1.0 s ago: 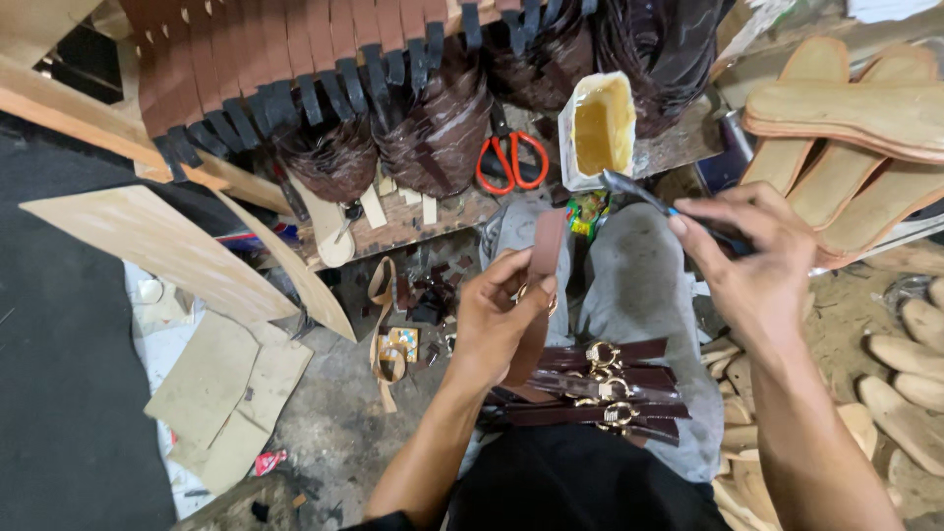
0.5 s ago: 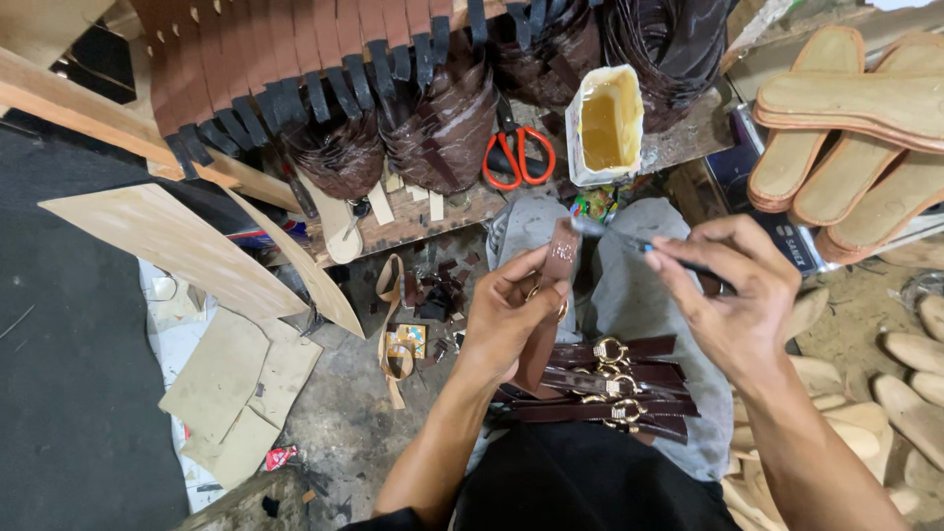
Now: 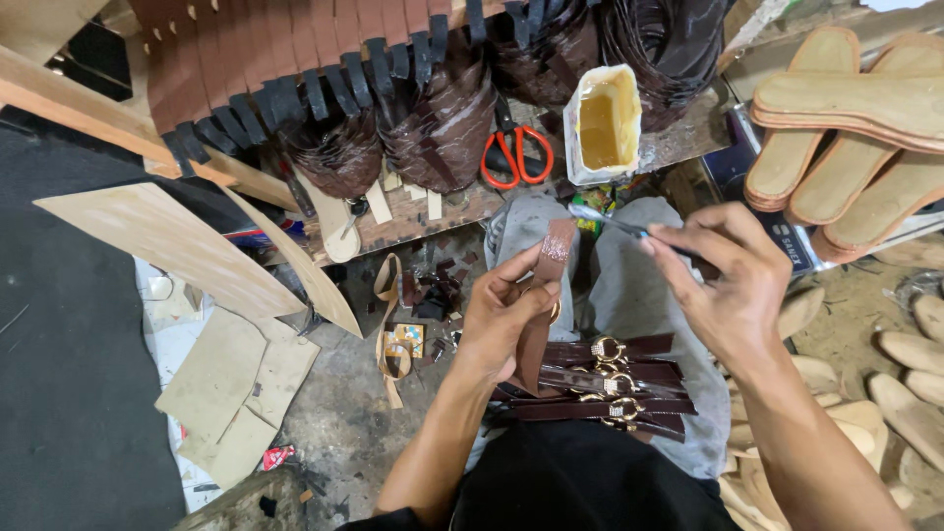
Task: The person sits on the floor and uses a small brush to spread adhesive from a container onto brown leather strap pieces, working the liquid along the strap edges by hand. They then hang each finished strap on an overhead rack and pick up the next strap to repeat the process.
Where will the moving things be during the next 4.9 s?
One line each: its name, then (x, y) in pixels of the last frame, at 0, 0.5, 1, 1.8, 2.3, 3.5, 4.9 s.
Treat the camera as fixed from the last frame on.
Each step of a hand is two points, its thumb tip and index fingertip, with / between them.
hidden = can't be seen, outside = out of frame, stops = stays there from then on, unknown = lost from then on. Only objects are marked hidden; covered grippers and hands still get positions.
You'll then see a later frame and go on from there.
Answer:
small dark glue brush: (642, 233) (653, 221) (625, 287) (596, 274) (613, 268) (614, 278) (751, 276)
brown leather strap with gold buckle: (541, 302) (541, 302) (501, 276) (468, 269) (458, 266) (453, 266) outside
left hand: (552, 292)/(548, 245) (551, 297)/(549, 245) (491, 261)/(487, 224) (503, 250)/(509, 243) (488, 248)/(498, 247) (496, 249)/(504, 250) outside
right hand: (645, 252)/(655, 233) (654, 240)/(665, 224) (599, 317)/(598, 305) (610, 284)/(613, 256) (616, 277)/(614, 253) (626, 285)/(630, 263) (756, 296)/(761, 274)

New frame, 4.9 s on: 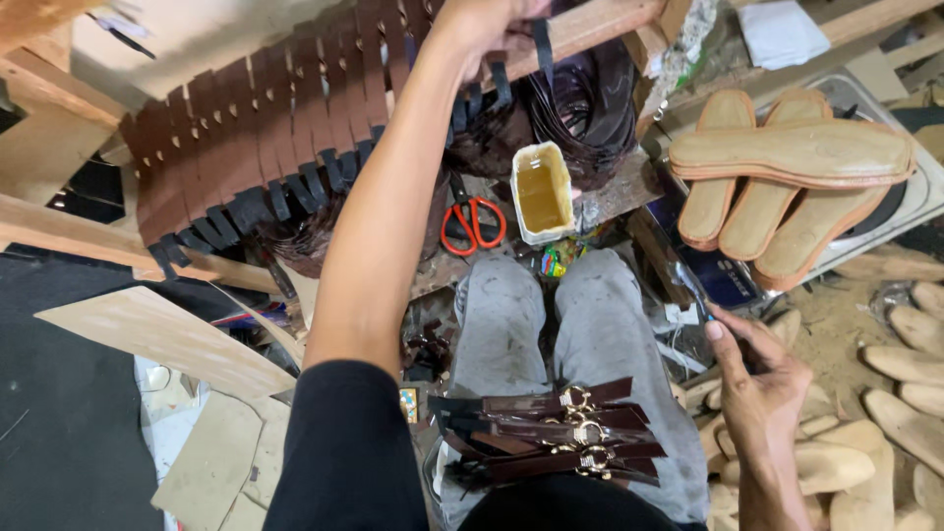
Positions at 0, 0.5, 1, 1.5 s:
small dark glue brush: (705, 311) (703, 308) (684, 309) (692, 315)
brown leather strap with gold buckle: (534, 18) (533, 37) (533, 56) (534, 90)
left hand: (545, 4)/(544, 9) (530, 47)/(513, 35) (527, 79)/(522, 65) (574, 271)/(579, 248)
right hand: (713, 330)/(714, 308) (709, 327)/(712, 307) (691, 324)/(692, 304) (700, 333)/(704, 312)

